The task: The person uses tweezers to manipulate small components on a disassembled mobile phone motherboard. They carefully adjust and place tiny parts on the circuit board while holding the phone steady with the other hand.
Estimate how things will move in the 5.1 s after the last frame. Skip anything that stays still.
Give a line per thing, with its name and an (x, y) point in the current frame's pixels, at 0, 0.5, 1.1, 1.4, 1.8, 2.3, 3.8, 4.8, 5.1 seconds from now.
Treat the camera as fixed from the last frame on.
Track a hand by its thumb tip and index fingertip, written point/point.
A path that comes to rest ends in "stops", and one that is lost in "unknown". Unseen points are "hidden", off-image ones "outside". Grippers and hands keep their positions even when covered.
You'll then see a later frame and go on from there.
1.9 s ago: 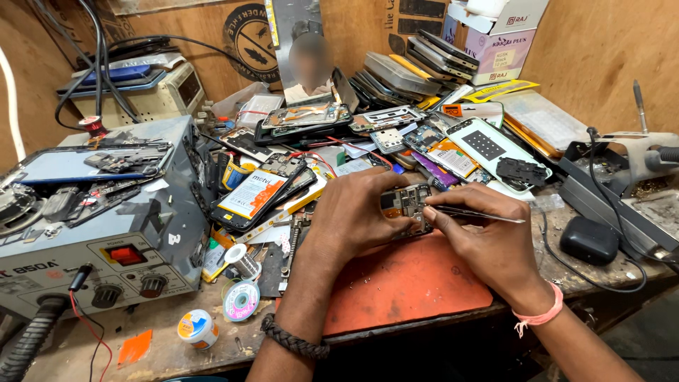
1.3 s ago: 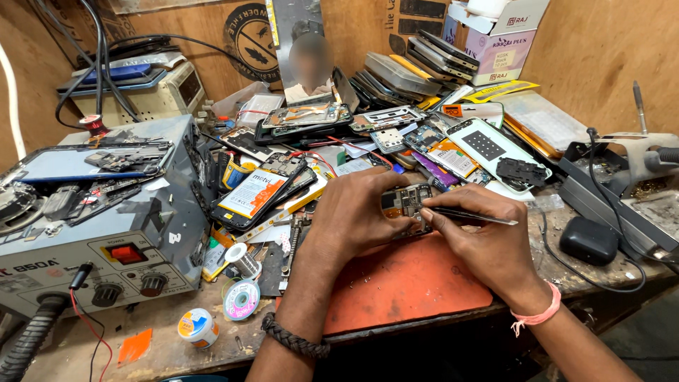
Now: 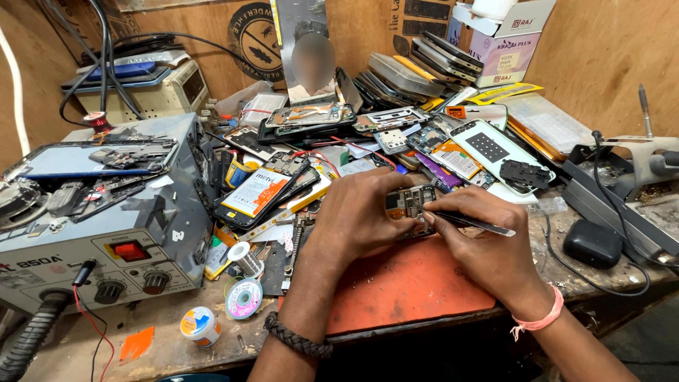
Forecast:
metal tweezers: (472, 222) (471, 219) (469, 218) (469, 216) (474, 216) (469, 217) (492, 206) (490, 212) (494, 213)
right hand: (433, 219)/(431, 204) (433, 216)/(430, 201) (432, 217)/(430, 202) (429, 214)/(430, 200) (430, 213)/(431, 194) (429, 215)/(427, 198) (452, 211)/(450, 197) (456, 217)/(451, 210) (450, 214)/(453, 208)

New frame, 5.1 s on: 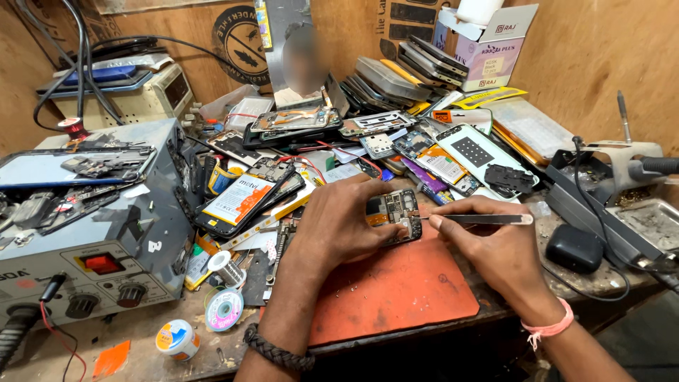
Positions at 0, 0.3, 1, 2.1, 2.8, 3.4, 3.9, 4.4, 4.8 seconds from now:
metal tweezers: (477, 219) (480, 215) (475, 229) (465, 234) (467, 233) (467, 236) (466, 235) (472, 231) (472, 232)
right hand: (435, 220)/(437, 214) (440, 214)/(439, 209) (436, 235)/(434, 216) (432, 239)/(430, 222) (432, 238)/(430, 221) (432, 240)/(428, 222) (431, 241)/(427, 224) (435, 235)/(437, 220) (437, 233)/(443, 219)

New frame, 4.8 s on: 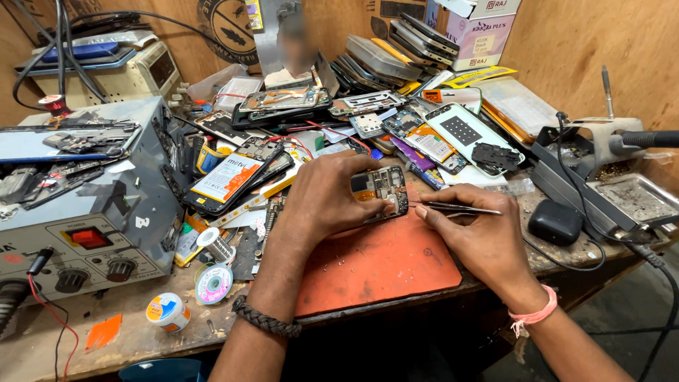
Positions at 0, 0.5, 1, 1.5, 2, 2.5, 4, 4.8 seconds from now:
metal tweezers: (455, 208) (451, 213) (449, 215) (450, 217) (450, 216) (452, 221) stops
right hand: (421, 210)/(427, 196) (422, 213)/(424, 198) (421, 215)/(421, 200) (419, 216)/(422, 200) (420, 215)/(422, 201) (420, 218)/(421, 207) (418, 217)/(421, 202) (418, 222)/(416, 209)

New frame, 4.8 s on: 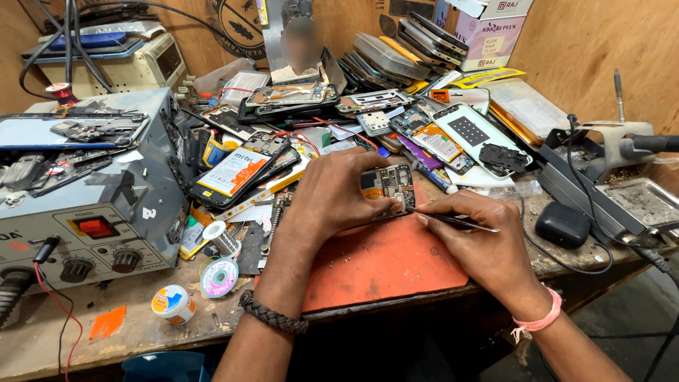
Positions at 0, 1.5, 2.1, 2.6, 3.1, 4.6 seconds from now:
metal tweezers: (456, 221) (457, 215) (463, 208) stops
left hand: (396, 206)/(395, 161) (393, 192)/(390, 159) stops
right hand: (427, 220)/(424, 207) (420, 213)/(418, 190) (428, 211)/(424, 196) (428, 211)/(427, 199) (435, 207)/(434, 200) (431, 209)/(428, 200)

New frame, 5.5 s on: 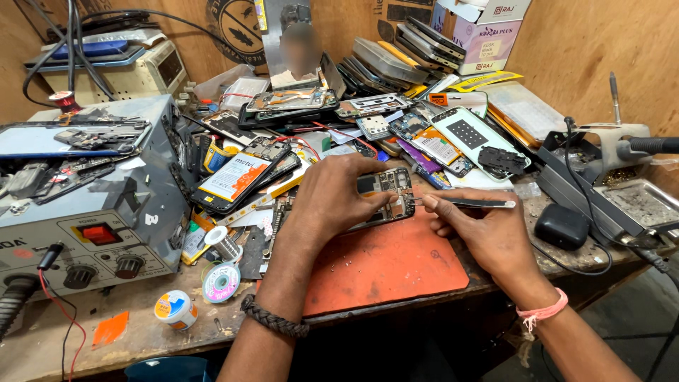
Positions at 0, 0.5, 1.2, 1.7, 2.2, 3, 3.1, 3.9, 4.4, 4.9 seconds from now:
disassembled phone with exposed motherboard: (377, 198) (376, 199) (368, 199) (366, 198) stops
metal tweezers: (466, 203) (470, 201) (455, 206) (452, 207) (438, 216) (438, 215) (437, 216) hidden hidden hidden
left hand: (391, 199)/(391, 165) (390, 197)/(389, 165) (387, 196)/(369, 166) (385, 196)/(366, 169) (384, 195)/(368, 165) (384, 194)/(370, 166) (383, 195)/(370, 165) (379, 195)/(365, 167) stops
right hand: (432, 201)/(427, 197) (434, 201)/(431, 195) (442, 206)/(435, 200) (440, 210)/(438, 202) (435, 215)/(441, 203) (429, 217)/(433, 203) (426, 219)/(432, 204) (410, 201)/(418, 195) (409, 205)/(411, 190) (405, 196)/(408, 186)

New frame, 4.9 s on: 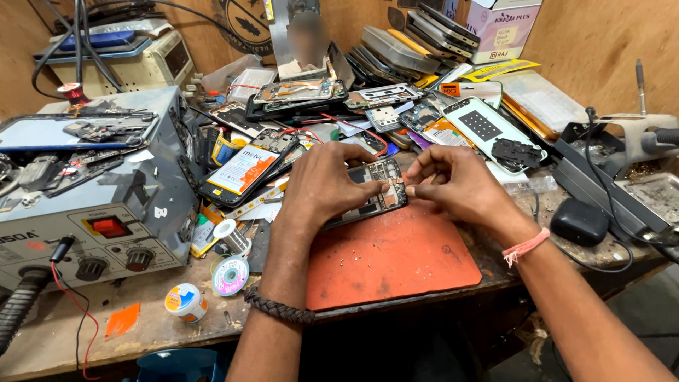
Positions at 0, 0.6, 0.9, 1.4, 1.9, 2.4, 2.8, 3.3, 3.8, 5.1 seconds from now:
left hand: (381, 190)/(369, 163) (384, 190)/(372, 161) (387, 190)/(378, 161) (389, 189)/(379, 159) (390, 191)/(383, 160) stops
right hand: (412, 191)/(414, 181) (419, 202)/(417, 188) (418, 203)/(419, 196) (420, 206)/(420, 199) stops

